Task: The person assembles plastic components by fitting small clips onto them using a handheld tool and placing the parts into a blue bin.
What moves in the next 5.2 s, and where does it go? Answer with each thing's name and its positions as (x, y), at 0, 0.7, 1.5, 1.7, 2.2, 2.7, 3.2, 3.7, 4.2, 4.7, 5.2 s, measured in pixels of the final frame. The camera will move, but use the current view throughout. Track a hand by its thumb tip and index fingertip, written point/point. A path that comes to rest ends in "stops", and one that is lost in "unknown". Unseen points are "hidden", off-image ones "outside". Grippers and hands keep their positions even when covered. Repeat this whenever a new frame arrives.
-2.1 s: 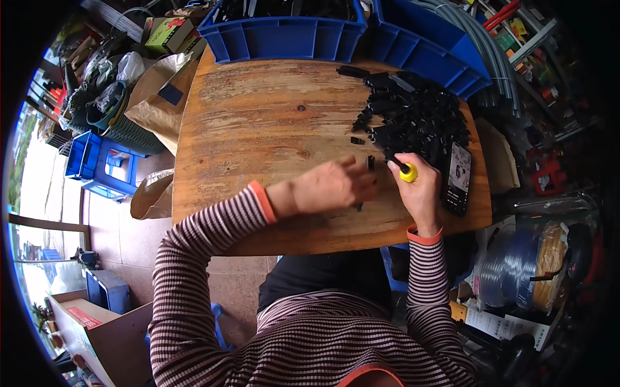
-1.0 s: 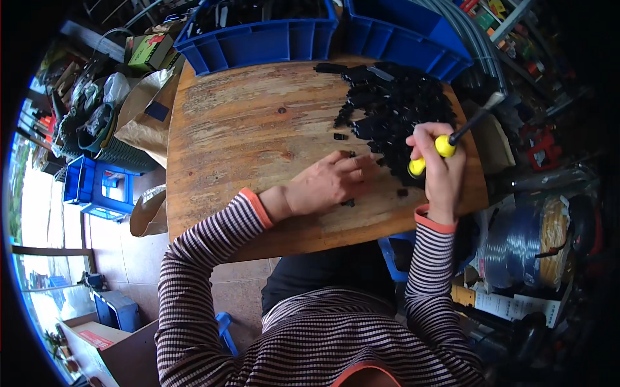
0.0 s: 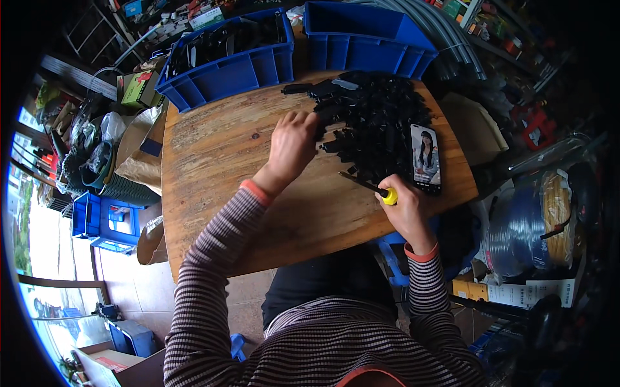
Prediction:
yellow-handled screwdriver: (385, 194) (361, 188) (330, 186) (343, 167) (365, 152) (356, 169) (344, 182) (345, 194) (341, 207) stops
bunch of black plastic components: (318, 131) (298, 193) (327, 207) (325, 200) (323, 202) (310, 174) (190, 35) hidden hidden hidden hidden
left hand: (323, 136)/(316, 124) (293, 202)/(300, 182) (321, 221)/(325, 202) (319, 224)/(324, 201) (321, 225)/(325, 202) (307, 180)/(301, 169) (201, 27)/(192, 21) (361, 206)/(386, 177) (394, 270)/(414, 233) (394, 257)/(418, 222) (382, 242)/(411, 207)
right hand: (380, 198)/(383, 188) (349, 187)/(353, 179) (337, 182)/(332, 173) (331, 165)/(334, 161) (324, 142)/(328, 142) (360, 168)/(355, 162) (355, 182)/(346, 170) (352, 191)/(347, 182) (353, 197)/(343, 187) stops

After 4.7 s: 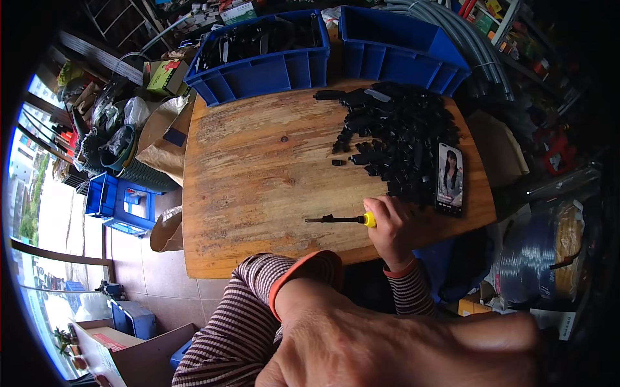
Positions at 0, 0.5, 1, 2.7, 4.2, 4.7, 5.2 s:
yellow-handled screwdriver: (363, 220) (362, 219) (363, 220) (390, 199) (418, 161) (366, 173) (354, 166)
bunch of black plastic components: hidden hidden hidden (346, 210) (347, 205) (311, 114) (305, 114)
oblong black plastic component: (329, 95) (329, 95) (329, 95) (329, 95) (329, 95) (329, 95) (314, 108)
left hand: (418, 287)/(443, 254) (412, 274)/(440, 242) (404, 256)/(438, 224) (334, 220)/(341, 204) (337, 234)/(357, 219) (312, 125)/(313, 112) (304, 117)/(310, 108)
right hand: (376, 212)/(368, 200) (376, 211)/(368, 201) (375, 210)/(367, 201) (376, 196)/(380, 186) (377, 153)/(383, 155) (373, 175)/(373, 171) (365, 170)/(368, 165)

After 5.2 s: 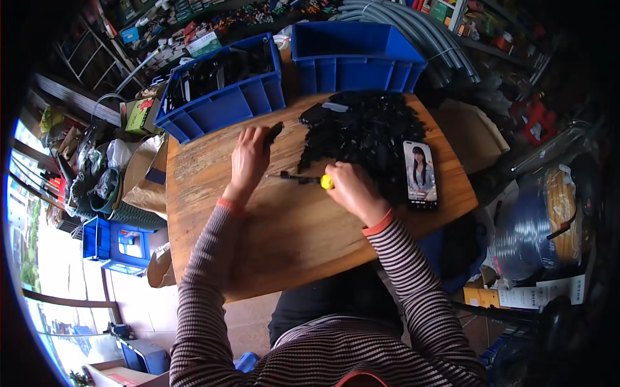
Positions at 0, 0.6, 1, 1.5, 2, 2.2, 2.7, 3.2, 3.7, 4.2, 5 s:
yellow-handled screwdriver: (322, 181) (329, 198) (319, 218) (336, 164) (342, 185) (331, 193) (346, 187) (363, 192) (333, 192) (326, 206) (345, 148)
bunch of black plastic components: (267, 138) (314, 243) (320, 246) (318, 244) (285, 126) (302, 112) (269, 153) (316, 170) (324, 236) (325, 247) (322, 229)
oblong black plastic component: (274, 132) (307, 214) (311, 214) (310, 212) hidden hidden hidden hidden hidden hidden hidden
left hand: (268, 141)/(271, 132) (307, 245)/(317, 227) (310, 249)/(319, 232) (311, 242)/(323, 222) (291, 135)/(286, 122) (306, 114)/(300, 105) (280, 162)/(281, 156) (314, 187)/(320, 181) (318, 236)/(325, 225) (318, 246)/(325, 234) (315, 229)/(325, 217)
right hand: (333, 182)/(335, 177) (326, 200)/(324, 192) (321, 208)/(317, 203) (309, 167)/(314, 172) (346, 188)/(344, 182) (340, 195)/(337, 188) (339, 190)/(342, 180) (342, 195)/(347, 186) (322, 195)/(325, 189) (326, 201)/(319, 195) (332, 149)/(336, 146)

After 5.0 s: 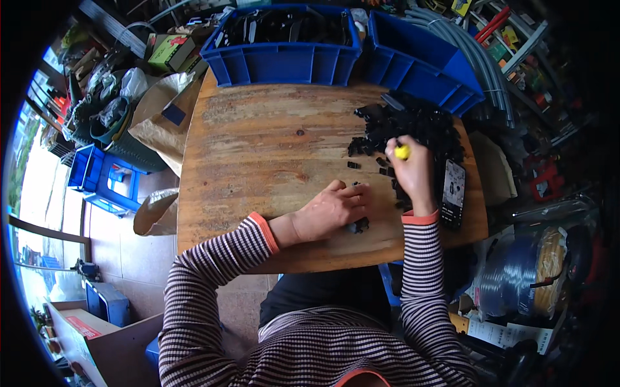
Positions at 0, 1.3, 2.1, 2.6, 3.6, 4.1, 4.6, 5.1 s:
yellow-handled screwdriver: (402, 151) (369, 161) (377, 146) (388, 177) (391, 198) (374, 214) (377, 204) (434, 167)
bunch of black plastic components: (358, 221) (327, 109) (354, 207) (369, 207) stops
left hand: (352, 219)/(365, 210) (321, 112)/(333, 105) (338, 220)/(359, 213) (361, 229)/(375, 217) (359, 237)/(369, 221) (360, 242)/(369, 226) (361, 243)/(368, 227) (360, 236)/(376, 219)
right hand: (390, 148)/(394, 147) (379, 166)/(378, 160) (382, 153)/(384, 148) (383, 178)/(385, 172) (389, 198)/(384, 191) (383, 202)/(377, 196) (378, 200)/(375, 196) (402, 157)/(401, 156)

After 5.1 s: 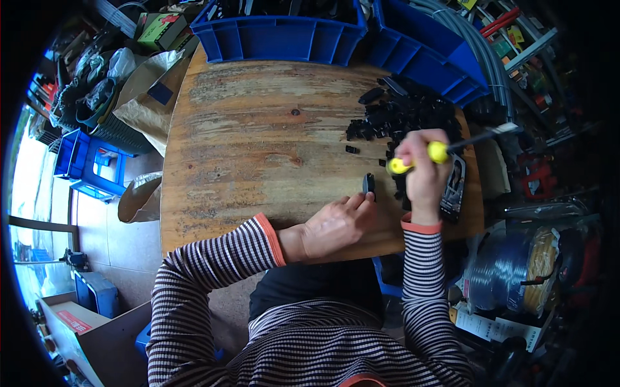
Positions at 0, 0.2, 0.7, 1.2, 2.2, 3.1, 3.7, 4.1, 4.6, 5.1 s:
yellow-handled screwdriver: (441, 151) (438, 158) (377, 166) (398, 151) (387, 148) (393, 178) (458, 172) (432, 154) (406, 166) (416, 194)
bunch of black plastic components: (368, 193) (370, 200) (362, 87) (341, 205) (358, 229) (360, 232) (362, 234) (362, 221) (350, 101) (335, 103)
oblong black plastic component: (371, 96) (371, 96) (366, 88) (358, 202) (369, 192) (370, 193) (371, 193) (365, 183) hidden hidden
left hand: (355, 221)/(373, 203) (364, 195)/(389, 186) (356, 93)/(358, 84) (336, 191)/(358, 183) (352, 223)/(368, 215) unknown
right hand: (407, 138)/(406, 137) (426, 148)/(427, 146) (384, 168)/(382, 160) (395, 155)/(399, 150) (381, 157)/(386, 149) (382, 179)/(386, 172) (388, 158)/(391, 161) (420, 147)/(422, 146) (394, 167)/(405, 165) (394, 200)/(400, 193)

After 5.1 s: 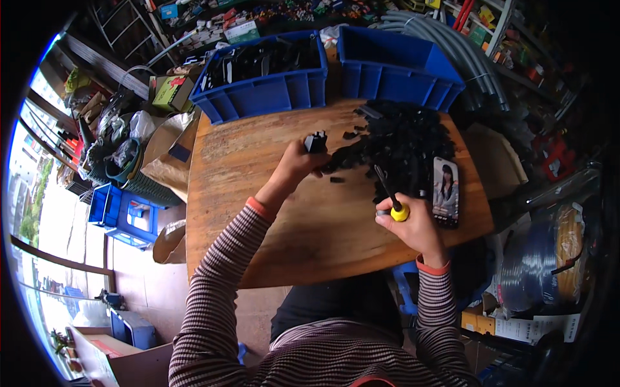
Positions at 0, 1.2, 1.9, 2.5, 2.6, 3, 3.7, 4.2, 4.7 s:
yellow-handled screwdriver: (398, 208) (350, 196) (363, 186) (377, 175) (390, 165) (388, 163) (364, 202) (362, 214) (359, 207)
bunch of black plastic components: (316, 143) (343, 237) (344, 234) (345, 231) (346, 233) (344, 240) (252, 140) (282, 38) hidden
left hand: (328, 155)/(323, 149) (331, 245)/(341, 232) (360, 221)/(359, 209) (336, 238)/(342, 226) (335, 239)/(344, 226) (332, 244)/(345, 227) (264, 145)/(264, 138) (282, 40)/(276, 34) (356, 119)/(370, 111)
right hand: (378, 218)/(383, 210) (348, 200)/(345, 194) (364, 185)/(362, 186) (352, 177)/(355, 171) (359, 163)/(362, 161) (351, 158)/(354, 161) (372, 205)/(370, 197) (370, 208)/(367, 198) (362, 197)/(361, 188)

